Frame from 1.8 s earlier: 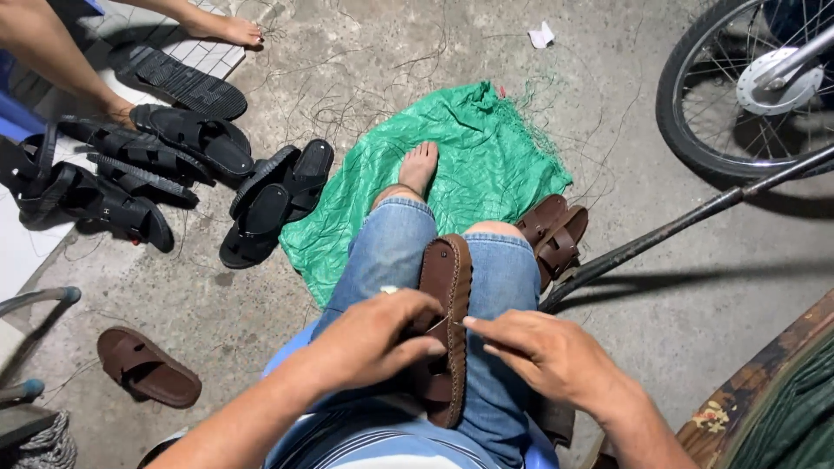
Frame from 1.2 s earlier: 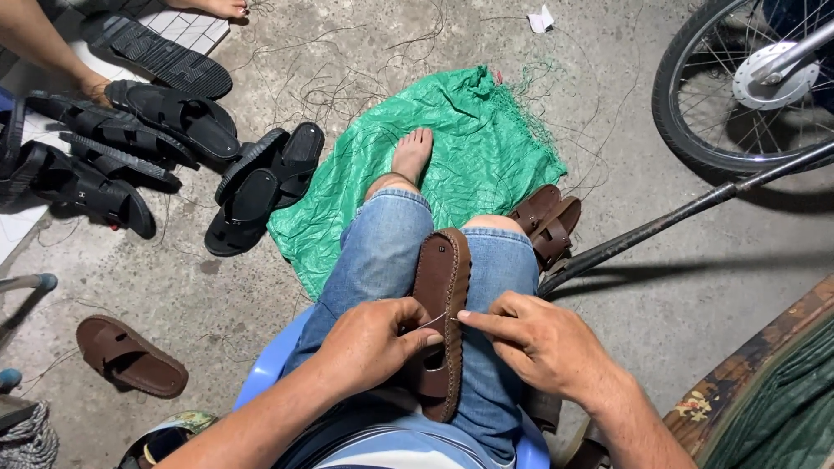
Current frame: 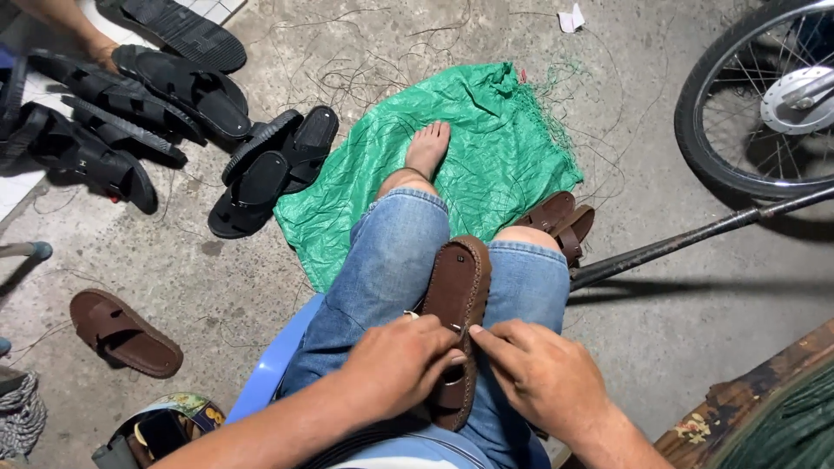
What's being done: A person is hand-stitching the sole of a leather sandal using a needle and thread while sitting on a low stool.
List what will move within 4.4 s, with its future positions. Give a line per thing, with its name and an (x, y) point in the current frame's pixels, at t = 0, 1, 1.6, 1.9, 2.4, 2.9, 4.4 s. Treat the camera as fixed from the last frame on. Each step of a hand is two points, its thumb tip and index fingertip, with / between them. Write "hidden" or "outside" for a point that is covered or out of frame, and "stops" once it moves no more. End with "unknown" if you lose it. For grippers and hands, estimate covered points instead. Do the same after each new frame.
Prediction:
brown leather sandal: (456, 326) (462, 337) (465, 345) (472, 339) (468, 337) (474, 352) (462, 351)
wooden-handled stitching awl: hidden hidden (575, 381) (529, 357) (759, 364) (524, 346) (535, 320)
stitching thread: (456, 328) hidden hidden hidden (463, 332) hidden (527, 293)
left hand: (461, 356)/(444, 352) (447, 341)/(498, 309) (492, 350)/(495, 336) (469, 360)/(474, 347) (439, 364)/(463, 353) (429, 338)/(436, 347) (478, 338)/(478, 322)
right hand: (487, 355)/(474, 329) (500, 369)/(481, 327) (542, 379)/(531, 322) (503, 355)/(506, 367) (790, 322)/(798, 326) (505, 343)/(504, 335) (502, 310)/(496, 301)

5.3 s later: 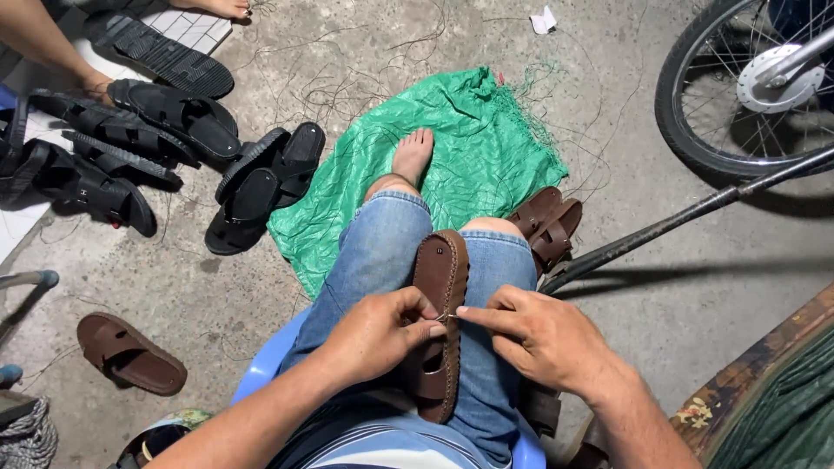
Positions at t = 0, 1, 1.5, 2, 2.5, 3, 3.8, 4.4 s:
wooden-handled stitching awl: (459, 315) (451, 313) (447, 312) (447, 313) hidden hidden hidden (487, 361)
stitching thread: (440, 317) (435, 313) (425, 324) (428, 326) (424, 331) (419, 336) (487, 316) (421, 315)
left hand: (442, 328)/(430, 323) (437, 319)/(429, 325) (404, 333)/(400, 323) (426, 311)/(429, 298) (424, 310)/(470, 295) (416, 323)/(428, 300) (416, 301)/(424, 303) (398, 324)/(398, 318)
right hand: (499, 336)/(460, 312) (468, 340)/(447, 306) (484, 351)/(448, 310) (477, 347)/(452, 311) (503, 360)/(471, 313) (473, 326)/(479, 336) (540, 314)/(544, 316) (469, 353)/(464, 343)

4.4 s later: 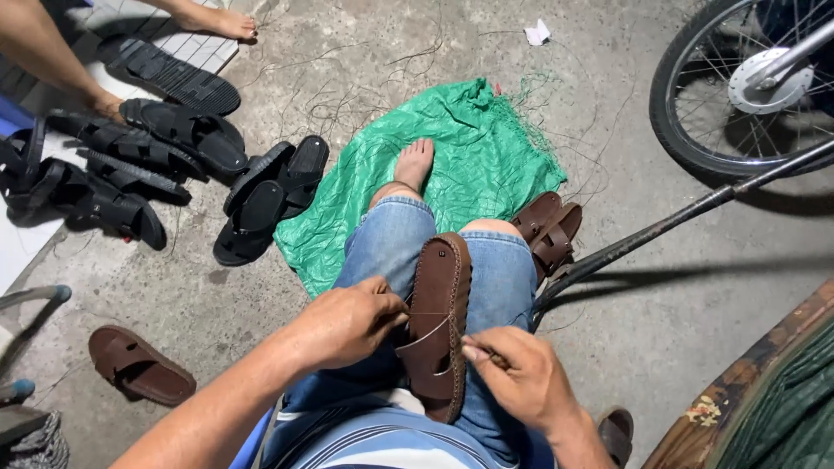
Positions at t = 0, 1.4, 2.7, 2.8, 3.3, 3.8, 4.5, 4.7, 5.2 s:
wooden-handled stitching awl: (493, 356) hidden hidden hidden hidden (456, 306) (477, 312) (484, 314) (501, 320)
stitching thread: (427, 314) hidden (453, 310) (452, 313) (448, 309) (427, 325) hidden hidden hidden
left hand: (406, 322)/(405, 317) (309, 263)/(319, 266) (448, 318)/(448, 318) (447, 317)/(449, 317) (445, 315)/(447, 314) (410, 320)/(406, 312) (433, 312)/(447, 290) (426, 314)/(471, 286) (434, 316)/(437, 278)
right hand: (474, 349)/(469, 339) (504, 323)/(480, 290) (493, 339)/(464, 304) (486, 342)/(463, 303) (481, 334)/(458, 300) (477, 337)/(461, 305) (474, 334)/(460, 303) (501, 347)/(475, 304) (489, 336)/(480, 299)

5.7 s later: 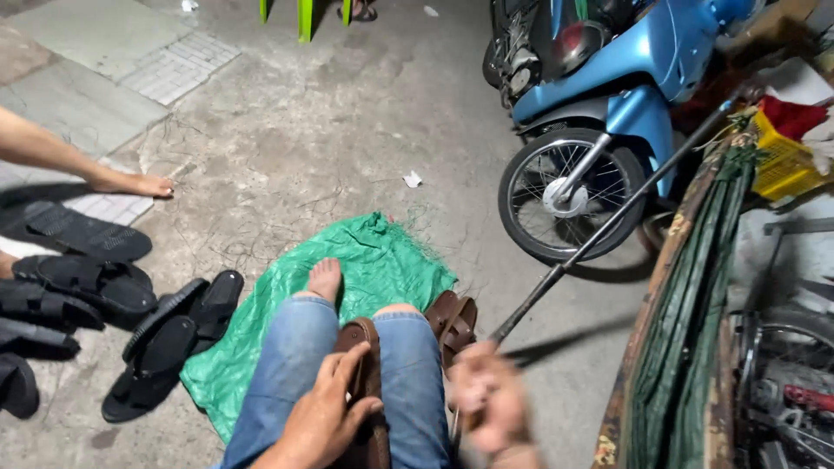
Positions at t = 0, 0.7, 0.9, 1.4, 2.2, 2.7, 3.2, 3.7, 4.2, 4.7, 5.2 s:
brown leather sandal: (364, 395) (354, 417) (354, 417) (362, 403) (361, 397) (337, 414) (335, 404) (337, 406) (348, 406) stops
wooden-handled stitching awl: (491, 406) (597, 448) (543, 418) (456, 413) (393, 445) (379, 410) (365, 372) (365, 368) (367, 372) (360, 371) (359, 369)
whitish lump of wax: hidden hidden (193, 371) (311, 372) (314, 365) hidden hidden hidden hidden hidden hidden
left hand: (380, 403)/(367, 345) (33, 366)/(24, 378) (267, 383)/(250, 340) (377, 407)/(357, 353) (366, 396)/(356, 355) (327, 411)/(346, 379) (324, 392)/(334, 370) (329, 395)/(338, 379) (343, 394)/(351, 387) (343, 397)/(343, 397) (343, 395)/(352, 383)
right hand: (485, 359)/(484, 363) (610, 423)/(625, 408) (548, 403)/(561, 374) (446, 411)/(441, 386) (370, 452)/(382, 406) (368, 461)/(355, 438) (385, 384)/(371, 373) (380, 377)/(369, 369) (385, 377)/(371, 373) (372, 374)/(360, 369) (365, 373)/(358, 367)

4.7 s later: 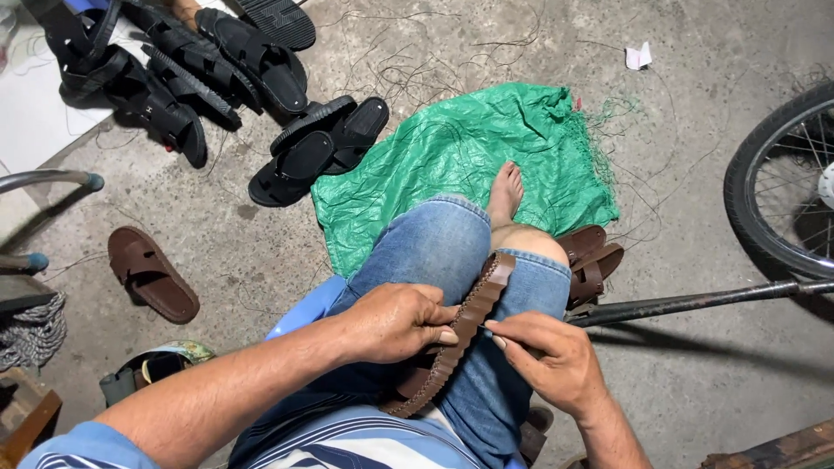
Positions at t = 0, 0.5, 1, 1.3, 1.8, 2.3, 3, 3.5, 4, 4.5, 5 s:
whitish lump of wax: hidden hidden hidden hidden hidden hidden (361, 212) (430, 245) (442, 242) (423, 258) hidden
left hand: (454, 340)/(452, 333) (455, 338)/(468, 325) (455, 338)/(473, 319) (443, 331)/(451, 303) (420, 312)/(439, 305) (387, 354)/(388, 357) (406, 276)/(422, 247) (460, 314)/(462, 298) (464, 298)/(469, 292) (442, 316)/(466, 307) (404, 313)/(409, 309)
right hand: (500, 341)/(489, 327) (492, 335)/(486, 323) (485, 331)/(485, 326) (484, 348)/(489, 329) (504, 340)/(508, 324) (499, 343)/(503, 321) (495, 343)/(497, 328) (497, 347)/(502, 334) (496, 345)/(501, 332) (499, 343)/(499, 326) (497, 335)/(483, 334)

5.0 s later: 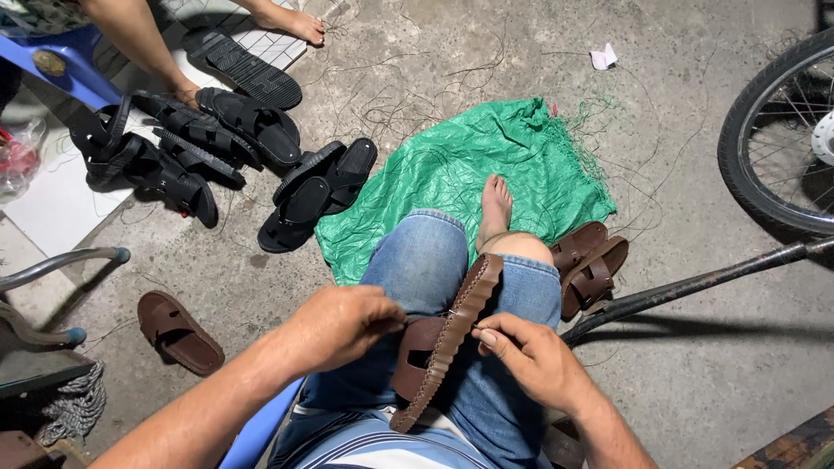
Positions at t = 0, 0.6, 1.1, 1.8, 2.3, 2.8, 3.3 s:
whitish lump of wax: hidden hidden hidden (404, 296) (398, 264) (434, 272) (404, 279)
left hand: (395, 325)/(399, 320) (436, 329)/(443, 328) (408, 302)/(420, 291) (419, 352)/(423, 354) (428, 304)/(433, 279) (435, 313)/(454, 305) (436, 316)/(436, 304)
right hand: (486, 334)/(476, 336) (481, 338)/(477, 321) stops

